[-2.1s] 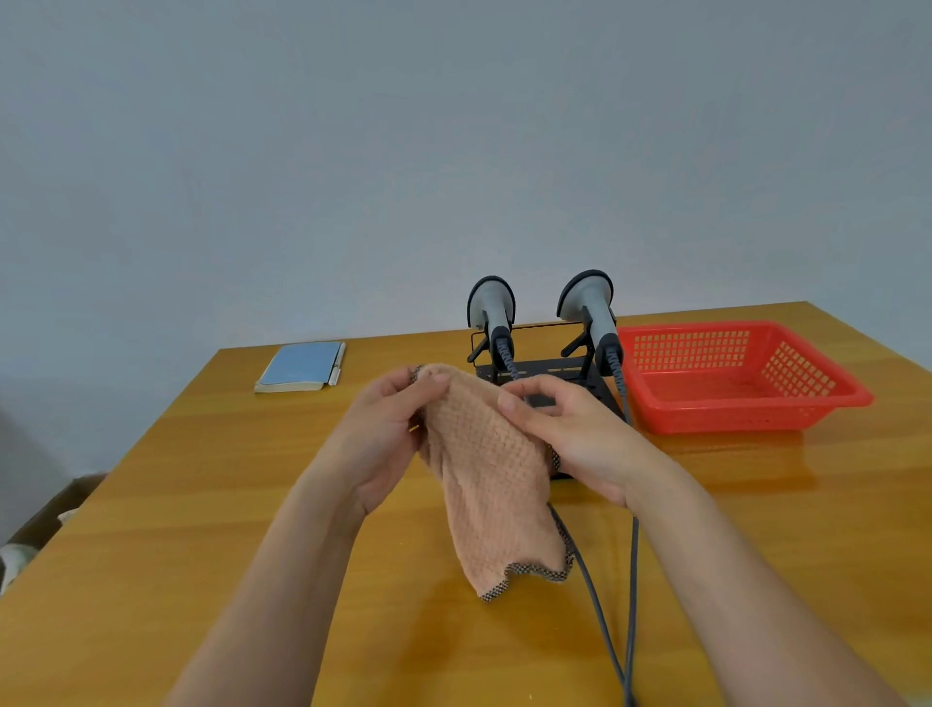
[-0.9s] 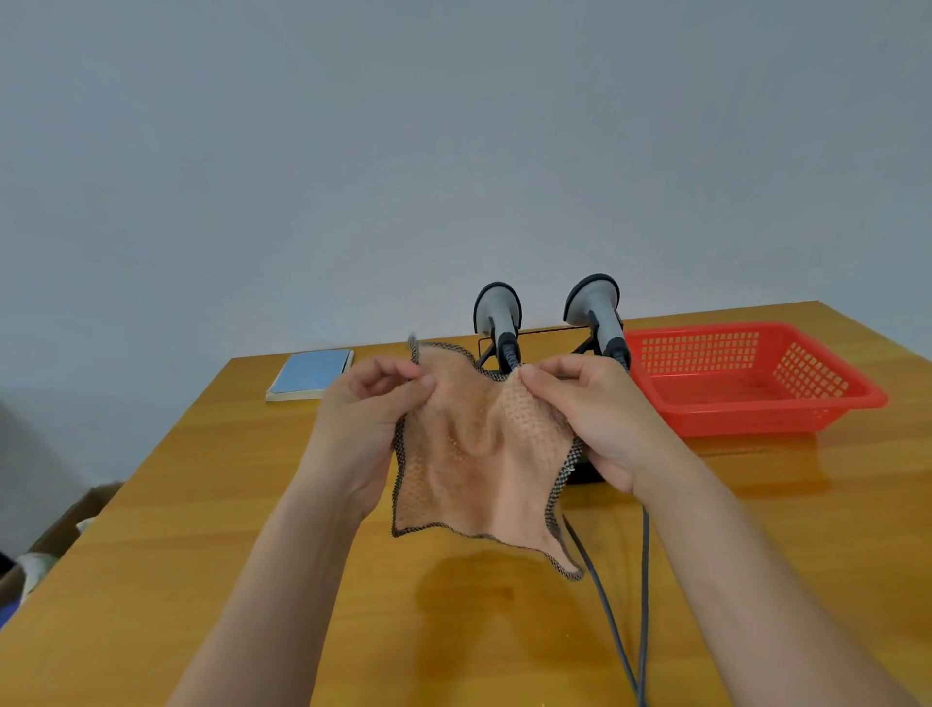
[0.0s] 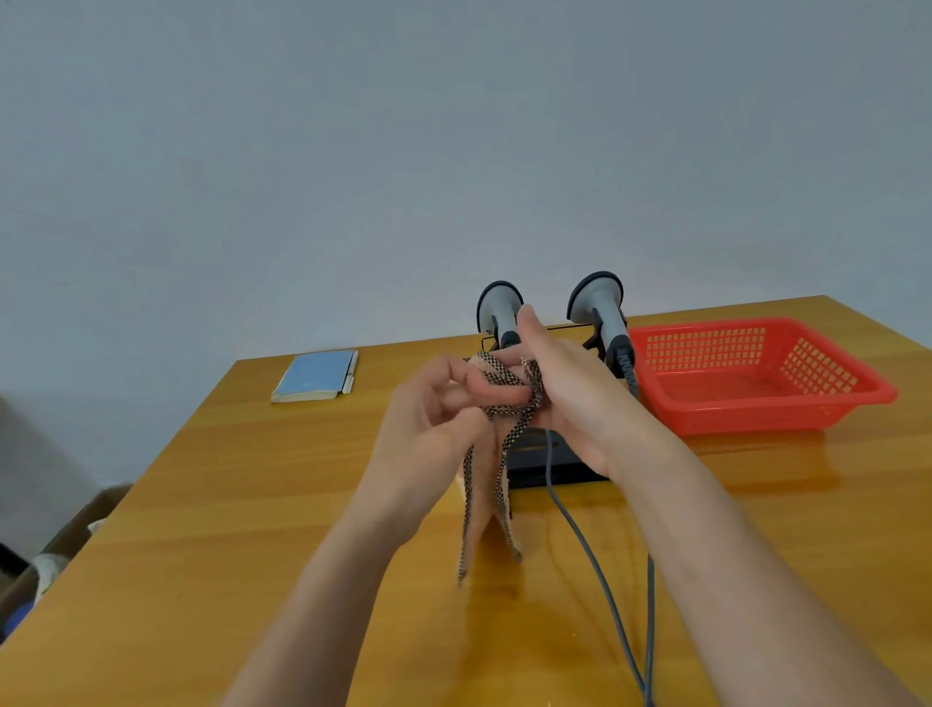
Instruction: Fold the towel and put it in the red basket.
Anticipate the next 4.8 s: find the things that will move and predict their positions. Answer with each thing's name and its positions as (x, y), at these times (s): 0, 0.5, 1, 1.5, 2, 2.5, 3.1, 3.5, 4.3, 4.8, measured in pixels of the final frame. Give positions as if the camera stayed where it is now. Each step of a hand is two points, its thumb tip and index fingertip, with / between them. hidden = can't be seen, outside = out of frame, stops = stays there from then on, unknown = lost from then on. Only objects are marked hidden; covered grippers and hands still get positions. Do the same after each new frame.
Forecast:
peach towel with checkered trim: (489, 452) (482, 455) (450, 467) (452, 485) (455, 569) (452, 562) (450, 560) (518, 561) (543, 574) (543, 574)
black rack holding two barcode scanners: (561, 402) (561, 402) (561, 402) (561, 402) (561, 402) (561, 402) (561, 402) (561, 402) (561, 402) (582, 408)
left hand: (482, 419)/(491, 397) (451, 405)/(440, 340) (400, 388)/(395, 401) (382, 374)/(386, 405) (412, 553)/(409, 559) (394, 514)/(397, 534) (399, 535)/(415, 523) (456, 537)/(483, 530) (526, 482)/(508, 457) (555, 472)/(526, 471)
right hand: (511, 307)/(474, 361) (483, 376)/(460, 366) (472, 412)/(466, 377) (466, 394)/(473, 375) (499, 562)/(493, 541) (482, 499)/(468, 488) (424, 551)/(428, 540) (486, 578)/(499, 502) (568, 459)/(558, 445) (667, 476)/(691, 435)

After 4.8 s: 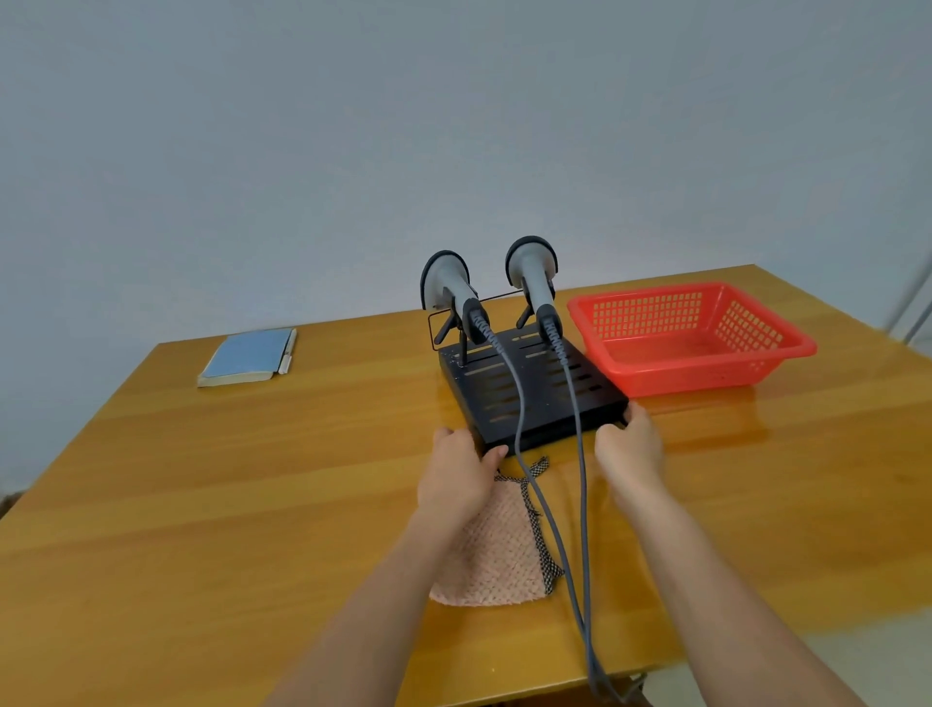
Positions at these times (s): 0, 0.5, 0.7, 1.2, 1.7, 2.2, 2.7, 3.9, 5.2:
peach towel with checkered trim: (495, 542) (495, 542) (495, 542) (495, 542) (495, 542) (490, 529) (527, 498) (408, 701) (501, 405)
black rack holding two barcode scanners: (527, 376) (502, 375) (490, 368) (479, 360) stops
left hand: (501, 442)/(473, 443) (449, 425)/(450, 435) (434, 419)/(436, 428) (425, 407)/(425, 417) (487, 509)/(470, 494) (396, 479)/(420, 461) (404, 480)/(429, 473) (405, 466)/(419, 471) (480, 398)/(469, 386)
right hand: (609, 439)/(632, 398) (591, 434)/(579, 405) (579, 429)/(579, 396) (560, 415)/(570, 376) (560, 408)/(562, 374) (459, 541)/(452, 511) (506, 515)/(549, 461) (405, 702)/(396, 668) (533, 368)/(525, 361)

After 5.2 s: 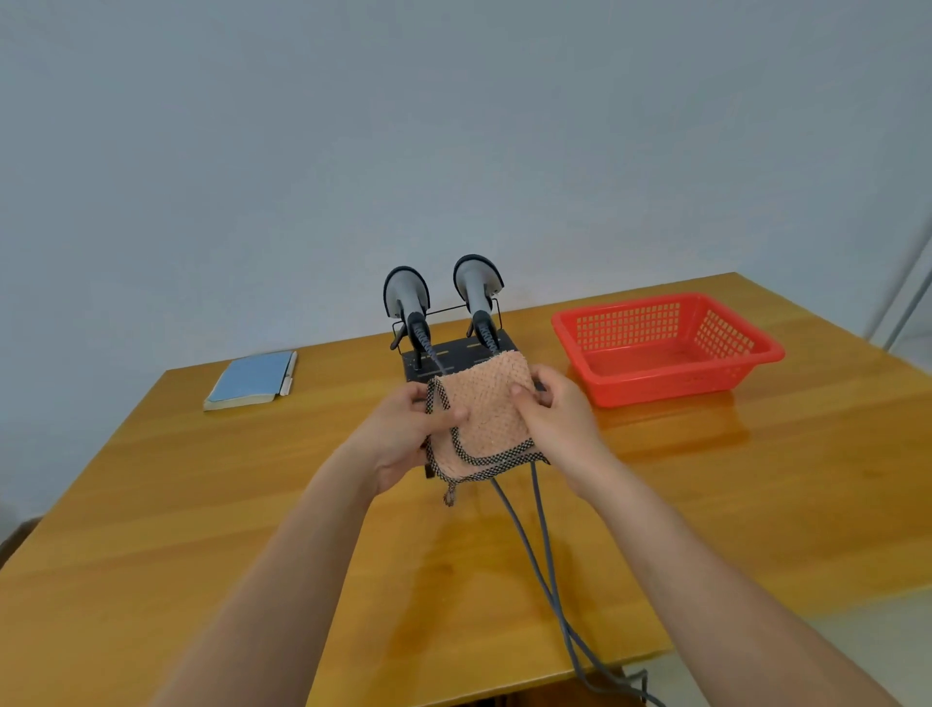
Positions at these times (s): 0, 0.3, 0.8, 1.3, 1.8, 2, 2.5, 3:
peach towel with checkered trim: (485, 417) (521, 389) (582, 359) (613, 330) (607, 345) (598, 349) (585, 356) (591, 354)
left hand: (465, 411)/(456, 400) (515, 361)/(515, 378) (567, 356)/(568, 347) (599, 328)/(599, 305) (576, 333)/(575, 330) (570, 334)/(572, 330) (561, 333)/(571, 327) (567, 327)/(578, 327)
right hand: (513, 382)/(505, 376) (535, 354)/(531, 360) (601, 332)/(585, 322) (621, 321)/(610, 303) (628, 349)/(602, 333) (620, 351)/(593, 338) (593, 363)/(582, 353) (590, 344)/(595, 351)

